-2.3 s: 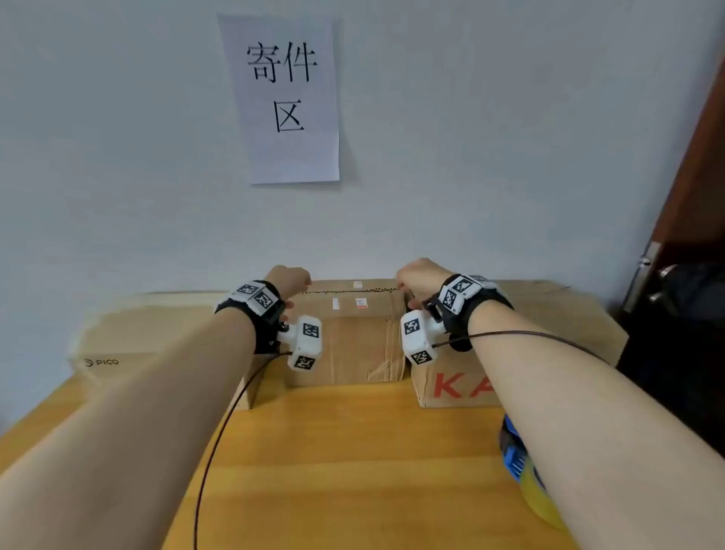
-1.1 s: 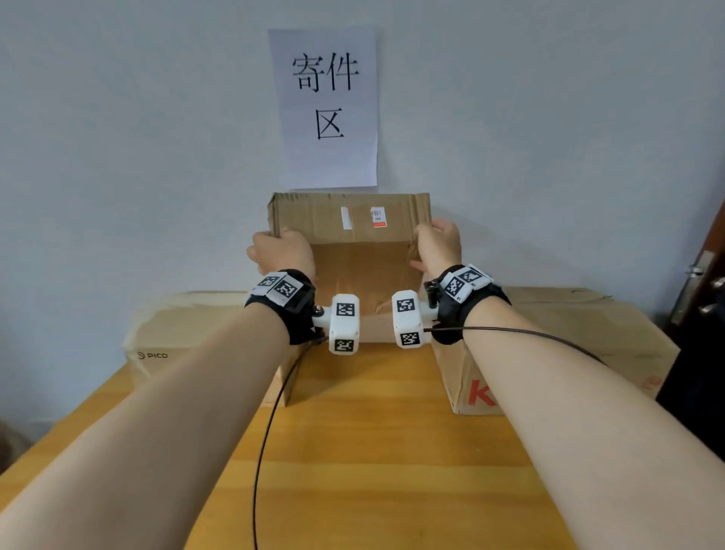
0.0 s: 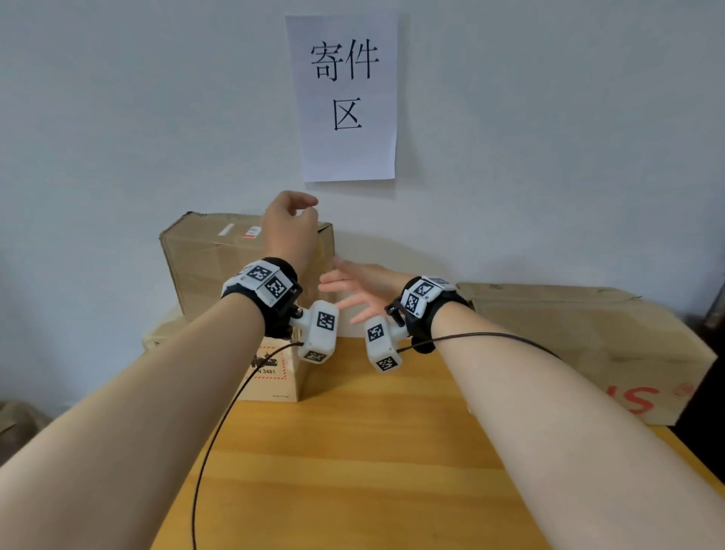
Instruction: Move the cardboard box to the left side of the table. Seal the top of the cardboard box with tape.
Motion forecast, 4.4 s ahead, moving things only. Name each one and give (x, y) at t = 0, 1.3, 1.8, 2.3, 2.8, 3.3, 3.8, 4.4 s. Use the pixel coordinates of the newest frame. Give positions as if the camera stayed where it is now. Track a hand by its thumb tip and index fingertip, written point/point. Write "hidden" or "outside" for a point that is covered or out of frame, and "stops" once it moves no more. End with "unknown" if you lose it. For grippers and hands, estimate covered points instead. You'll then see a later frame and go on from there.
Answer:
cardboard box with red KANS lettering: (580, 349) (560, 354) (487, 362) (428, 392) (428, 394) (430, 393) (426, 389) (425, 387)
blue tape dispenser with tape roll: (605, 502) (605, 502) (605, 502) (605, 502) (605, 502) (597, 489) (616, 398) (482, 284)
left hand: (305, 215)/(318, 202) (498, 327)/(483, 316) (416, 338)/(414, 344) (338, 369)/(331, 360) (415, 354)/(412, 339) (455, 375)/(476, 378) (444, 358)/(454, 364) (388, 348)/(349, 317)
right hand: (331, 258)/(321, 282) (600, 336)/(655, 332) (521, 355)/(581, 332) (469, 375)/(526, 349) (601, 447)/(607, 433) (641, 519)/(638, 510) (637, 431)/(644, 438) (492, 308)/(493, 308)

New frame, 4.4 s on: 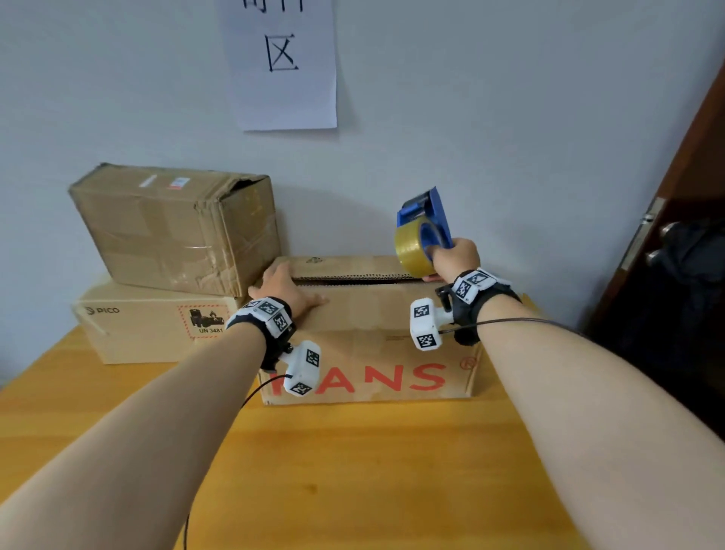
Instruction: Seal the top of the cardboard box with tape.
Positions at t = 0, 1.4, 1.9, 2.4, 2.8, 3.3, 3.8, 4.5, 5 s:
cardboard box with red KANS lettering: (368, 332) (405, 372) stops
blue tape dispenser with tape roll: (423, 232) (445, 246) (417, 226) (412, 229) (411, 227) (411, 227) (396, 245) (390, 263) (396, 256)
left hand: (332, 297)/(293, 271) (355, 270)/(343, 269) (351, 223)/(364, 248) (359, 230)/(362, 242) (357, 230)/(354, 250) (357, 232)/(360, 238) (341, 254)/(344, 259) (332, 266)/(333, 269) (322, 266)/(324, 269)
right hand: (430, 254)/(432, 255) (458, 252)/(470, 255) (448, 237)/(438, 206) (447, 231)/(440, 198) (446, 228)/(439, 194) (445, 233)/(436, 197) (433, 246)/(415, 219) (427, 260)/(414, 238) (434, 252)/(425, 233)

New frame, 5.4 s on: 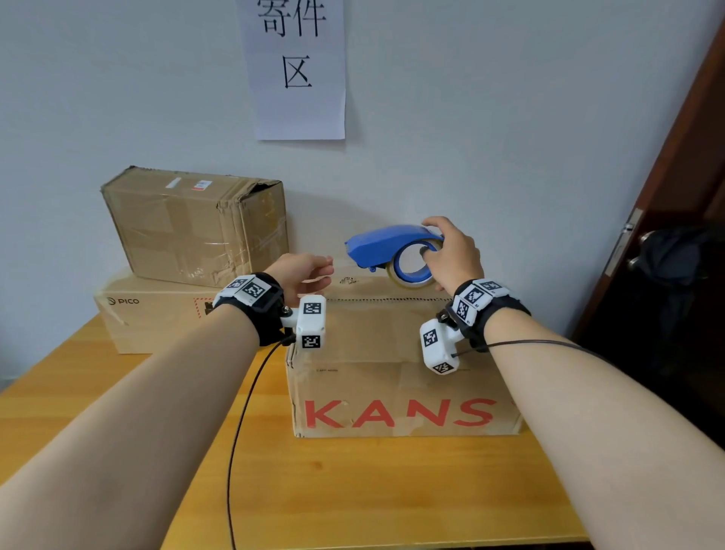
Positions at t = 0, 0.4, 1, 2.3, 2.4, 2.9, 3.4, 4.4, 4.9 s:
blue tape dispenser with tape roll: (399, 251) (410, 256) (426, 253) (478, 268) (482, 269) (486, 269) (492, 274) (475, 280) (488, 282)
left hand: (332, 260)/(334, 263) (315, 263)/(317, 266) (331, 259)/(332, 262) (325, 268)/(323, 276) (328, 268)/(323, 277) (297, 272)/(297, 278) (286, 273)/(288, 280) (271, 286)/(271, 297) (284, 294)/(279, 306)
right hand: (431, 247)/(424, 226) (447, 256)/(435, 238) (460, 253)/(452, 232) (501, 267)/(511, 283) (502, 268)/(512, 282) (510, 272)/(516, 283) (516, 273)/(522, 286) (501, 285)/(505, 284) (516, 283)/(518, 284)

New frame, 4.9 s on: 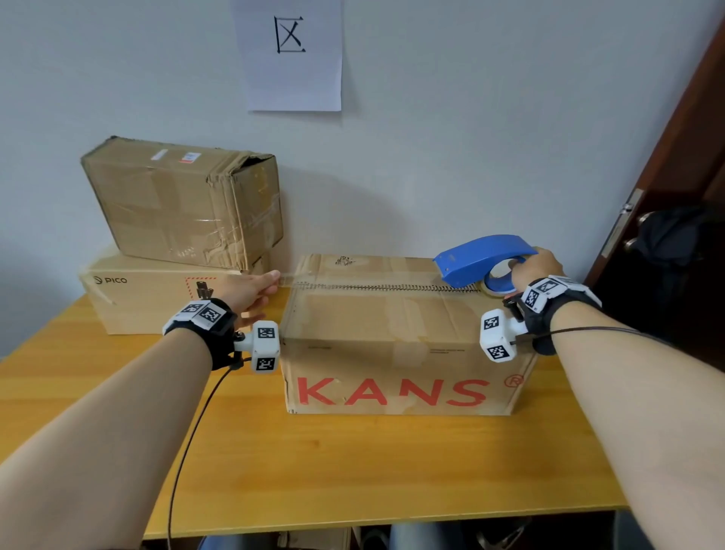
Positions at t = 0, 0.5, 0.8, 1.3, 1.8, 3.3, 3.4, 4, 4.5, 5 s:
cardboard box with red KANS lettering: (404, 336) (404, 336) (404, 336) (404, 336) (404, 336) (381, 332) (382, 332) (332, 326) stops
blue tape dispenser with tape roll: (487, 262) (486, 262) (485, 263) (485, 263) (484, 263) (461, 258) (461, 258) (419, 255) (419, 257) (419, 245)
left hand: (279, 273)/(275, 285) (278, 276)/(273, 290) (284, 286)/(278, 301) (282, 299)/(276, 306) (286, 302)/(264, 311) (311, 295)/(308, 292) (314, 298)/(310, 297) (362, 307)/(365, 296) (393, 309)/(384, 300) (388, 303)/(382, 298)
right hand: (516, 263)/(518, 265) (515, 266)/(518, 265) (516, 267)/(519, 268) (516, 267)/(517, 266) (518, 269)/(518, 266) (493, 268)/(497, 266) (493, 268)/(496, 265) (451, 264)/(455, 271) (443, 269)/(447, 270) (448, 257)/(452, 255)

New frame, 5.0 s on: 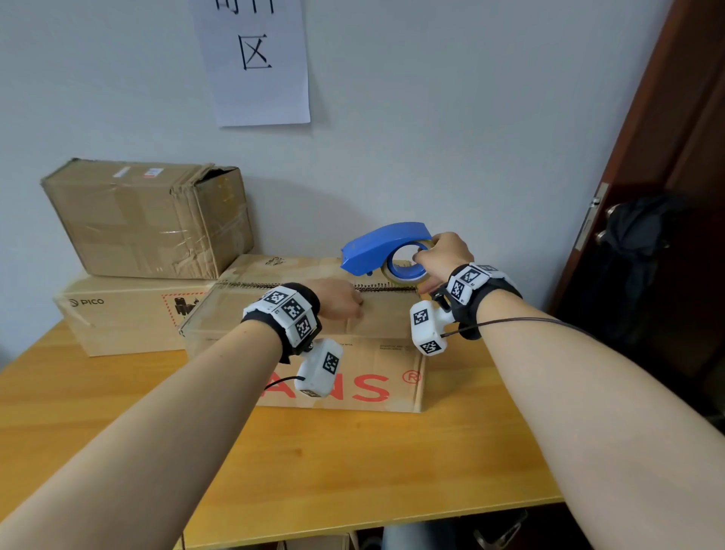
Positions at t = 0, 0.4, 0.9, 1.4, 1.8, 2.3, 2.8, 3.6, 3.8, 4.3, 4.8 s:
blue tape dispenser with tape roll: (390, 249) (408, 254) (462, 261) (468, 263) (474, 260) (477, 268) (503, 275) (502, 254) (498, 263) (490, 274) (476, 270)
left hand: (360, 308)/(356, 303) (353, 309)/(354, 306) (367, 317)/(357, 309) (407, 313)/(401, 304) (411, 302)/(395, 302) (410, 304)/(397, 304) (410, 300)/(398, 302) (416, 304)/(401, 280) (409, 302)/(391, 275) (421, 304)/(403, 282) (451, 313)/(434, 299)
right hand: (419, 260)/(422, 257) (438, 260)/(436, 263) (487, 263)/(485, 266) (493, 268)/(493, 271) (494, 264)/(492, 267) (497, 277)/(497, 272) (528, 280)/(528, 286) (535, 260)/(527, 251) (532, 266)/(524, 257) (529, 278)/(513, 265) (512, 266)/(493, 250)

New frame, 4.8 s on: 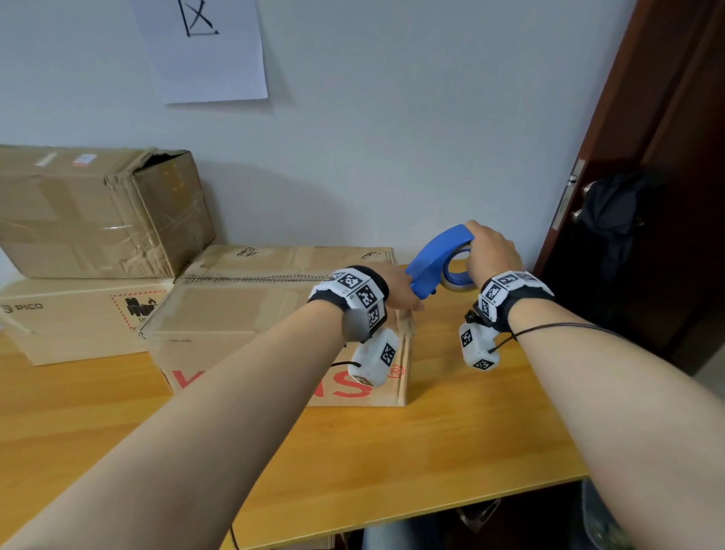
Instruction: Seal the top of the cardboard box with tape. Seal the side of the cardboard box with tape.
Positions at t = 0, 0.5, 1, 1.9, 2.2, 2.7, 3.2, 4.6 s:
cardboard box with red KANS lettering: (280, 325) (280, 325) (280, 325) (293, 329) (297, 328) (332, 325) (339, 322) (339, 322)
blue tape dispenser with tape roll: (444, 260) (450, 288) (466, 333) (415, 362) stops
left hand: (423, 304)/(406, 288) (428, 302)/(416, 277) (419, 309)/(413, 264) (252, 296)/(248, 295) (235, 303)/(229, 285) (282, 307)/(275, 301) (274, 302)/(283, 286) (288, 296)/(291, 294)
right hand: (487, 250)/(468, 234) (488, 268)/(481, 269) (492, 342)/(498, 331) (349, 284)/(363, 277) (342, 298)/(365, 278) (349, 266)/(358, 261) (260, 271)/(280, 280) (275, 266)/(291, 288)

